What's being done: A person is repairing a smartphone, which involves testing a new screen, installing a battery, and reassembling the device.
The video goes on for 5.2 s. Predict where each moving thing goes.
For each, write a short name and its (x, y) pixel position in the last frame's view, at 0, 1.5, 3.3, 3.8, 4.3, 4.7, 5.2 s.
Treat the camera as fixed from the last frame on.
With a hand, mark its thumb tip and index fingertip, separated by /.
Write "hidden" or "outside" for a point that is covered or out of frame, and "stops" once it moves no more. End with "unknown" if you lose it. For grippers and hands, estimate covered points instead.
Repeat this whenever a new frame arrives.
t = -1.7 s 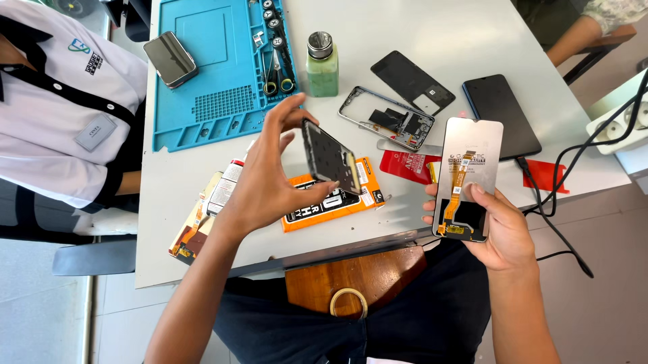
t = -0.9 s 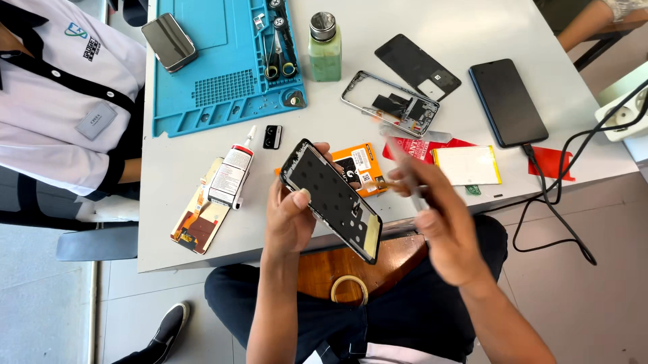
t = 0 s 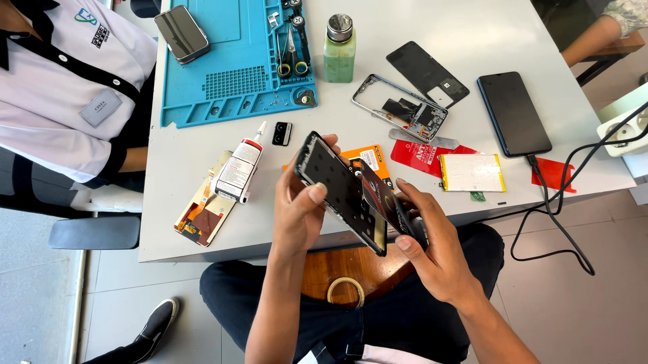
black phone chassis: (341, 192) (379, 226) hidden hidden (324, 223) (415, 312) (368, 302)
replacement screen with orange flex cable: (385, 202) (447, 235) hidden hidden (589, 272) (644, 256) outside
left hand: (323, 189)/(331, 142) (365, 188)/(379, 172) unknown
right hand: (402, 239)/(401, 184) (501, 270)/(433, 200) unknown

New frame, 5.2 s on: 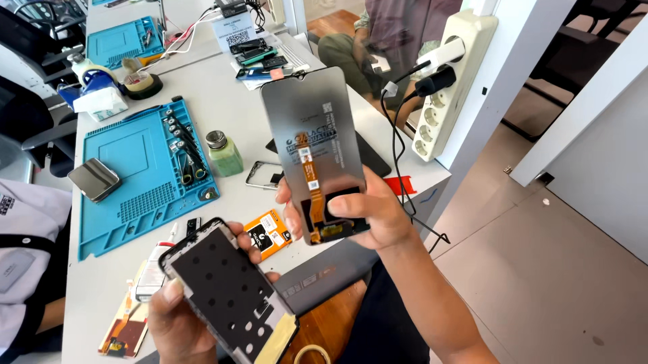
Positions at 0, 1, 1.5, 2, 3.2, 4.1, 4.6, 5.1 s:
black phone chassis: (229, 293) (222, 291) (215, 278) (222, 273) (242, 269) (254, 257) (228, 265) (233, 269)
replacement screen with orange flex cable: (315, 155) (318, 231) (261, 261) (265, 270) (255, 263) (272, 259) (281, 266) (269, 263)
left hand: (179, 284)/(237, 229) (193, 292)/(209, 252) (195, 288)/(207, 244) (204, 277)/(212, 237) (236, 267)/(233, 239) (236, 239)/(235, 233) (205, 253)/(214, 234) (208, 258)/(220, 236)
right hand: (332, 205)/(284, 199) (325, 235)/(307, 221) (270, 291)/(264, 251) (270, 295)/(265, 256) (260, 283)/(257, 253) (291, 264)/(276, 250) (299, 278)/(287, 261) (295, 277)/(281, 264)

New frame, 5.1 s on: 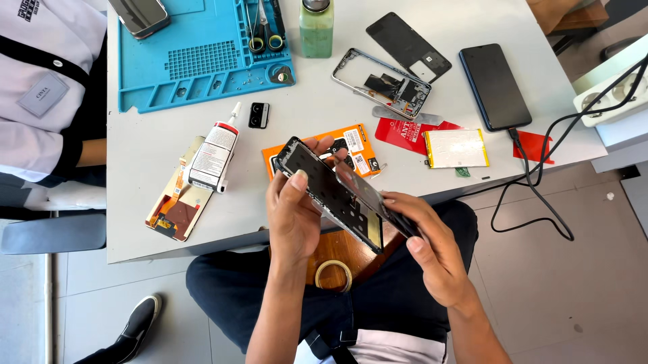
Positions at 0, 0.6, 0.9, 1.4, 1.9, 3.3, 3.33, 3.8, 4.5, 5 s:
black phone chassis: (330, 196) (342, 198) (340, 196) (339, 195) (339, 194) (336, 184) (334, 182) (360, 200) (349, 193) (348, 194)
replacement screen with orange flex cable: (375, 202) (375, 202) (371, 206) (372, 207) (370, 209) (401, 211) (403, 213) (398, 204) (383, 208) (381, 208)
left hand: (306, 175)/(316, 144) (322, 177)/(328, 149) (322, 173)/(325, 146) (320, 174)/(318, 145) (322, 174)/(318, 144) (321, 171)/(327, 144) (319, 170)/(324, 143) (338, 181)/(343, 152) (333, 179)/(333, 144) (328, 177)/(330, 145)
right hand: (415, 238)/(386, 206) (412, 242)/(391, 202) (406, 247)/(386, 205) (409, 249)/(385, 213) (408, 245)/(381, 213) (442, 251)/(411, 212) (443, 252)/(411, 214) (447, 255)/(414, 218) (418, 244)/(389, 212) (415, 243)/(386, 213)

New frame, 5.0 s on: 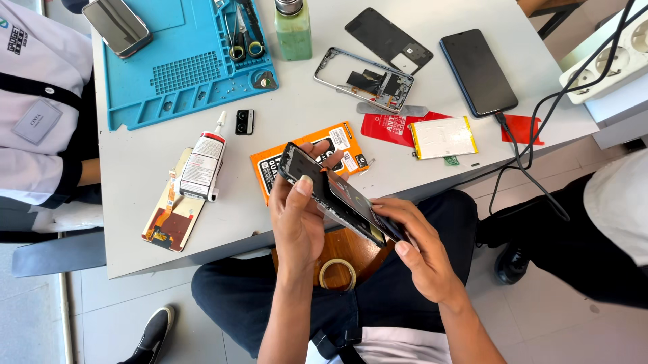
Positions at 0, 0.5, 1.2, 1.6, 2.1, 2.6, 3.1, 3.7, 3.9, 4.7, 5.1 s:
black phone chassis: (331, 196) (340, 200) (330, 214) (332, 212) (322, 215) (313, 205) (322, 206) (334, 208) (325, 205) (338, 210) (328, 207)
replacement screen with orange flex cable: (367, 207) (368, 196) (437, 188) (387, 218) (433, 184) (359, 210) (356, 214) (360, 210) (363, 217) (363, 207) (374, 216)
left hand: (308, 181)/(311, 149) (322, 186)/(321, 152) (305, 177)/(329, 157) (308, 167)/(333, 161) (297, 179)/(320, 158) (290, 196)/(292, 155) (311, 204)/(304, 154) (325, 206)/(314, 154) (315, 202)/(306, 154) (324, 205)/(313, 159) (317, 203)/(305, 158)
right hand: (401, 240)/(373, 212) (401, 234)/(382, 197) (437, 251)/(395, 165) (401, 272)/(358, 222) (425, 243)/(390, 179) (366, 258)/(357, 189) (370, 264)/(354, 191) (374, 261)/(356, 189) (375, 267)/(356, 195) (381, 254)/(363, 186) (372, 248)/(362, 192)

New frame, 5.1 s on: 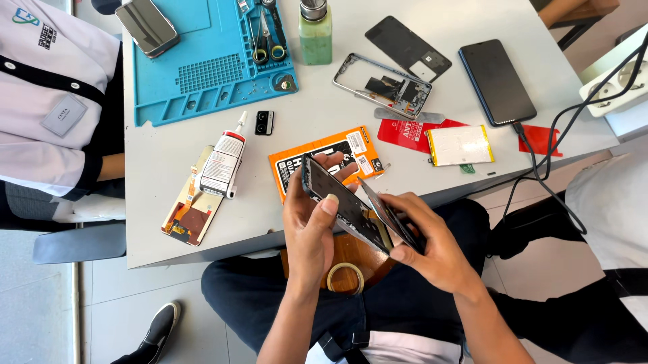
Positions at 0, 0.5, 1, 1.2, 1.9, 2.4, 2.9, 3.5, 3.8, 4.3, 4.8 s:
black phone chassis: (346, 205) (368, 191) (378, 188) (397, 183) (407, 175) (412, 174) (397, 181) (373, 183) (378, 194) (383, 200) (374, 205)
replacement screen with orange flex cable: (390, 217) (410, 207) (418, 205) (428, 196) (437, 192) (441, 190) (431, 199) (399, 202) (395, 197) (394, 205) (384, 205)
left hand: (336, 201)/(325, 158) (381, 191)/(344, 147) (363, 185)/(351, 139) (339, 179)/(331, 150) (380, 196)/(382, 200) (380, 192)/(378, 190) (374, 193)/(377, 193) (390, 211)/(371, 155) (400, 223)/(381, 164) (404, 235)/(386, 173) (399, 240)/(386, 181)
right hand: (387, 249)/(379, 193) (405, 229)/(396, 210) (405, 233)/(394, 202) (413, 226)/(395, 182) (413, 212)/(405, 184) (418, 212)/(407, 190) (410, 218)/(397, 197) (392, 234)/(388, 193) (399, 236)/(390, 187) (396, 247)/(391, 182) (378, 262)/(385, 187)

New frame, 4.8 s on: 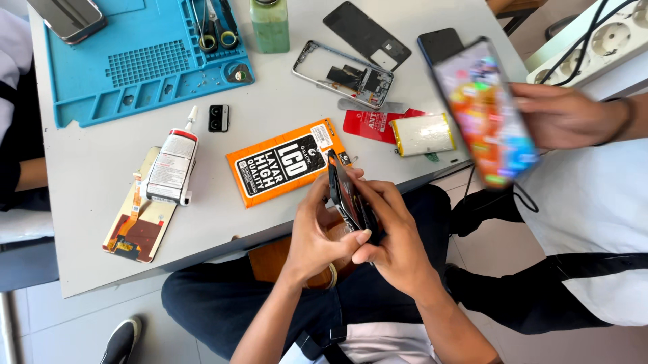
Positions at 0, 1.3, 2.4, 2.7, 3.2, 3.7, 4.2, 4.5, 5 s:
black phone chassis: (344, 200) (286, 212) (291, 208) (292, 214) (282, 221) (269, 223) (279, 229) (287, 228) (283, 233)
replacement screen with orange flex cable: (354, 200) (299, 202) (299, 202) (299, 208) (288, 213) (277, 212) (284, 218) (291, 217) (287, 224)
left hand: (373, 236)/(355, 174) (281, 203)/(308, 164) (281, 203)/(305, 163) (284, 215)/(309, 166) (292, 233)/(290, 174) (317, 222)/(260, 179) (313, 227)/(258, 188) (320, 229)/(261, 192) (278, 252)/(288, 164)
right hand: (353, 261)/(354, 180) (346, 255)/(345, 238) (344, 236)/(337, 235) (355, 242)/(349, 242) (338, 276)/(319, 243) (307, 268)/(311, 228) (311, 255)/(301, 237) (320, 258)/(315, 245) (323, 266)/(310, 224)

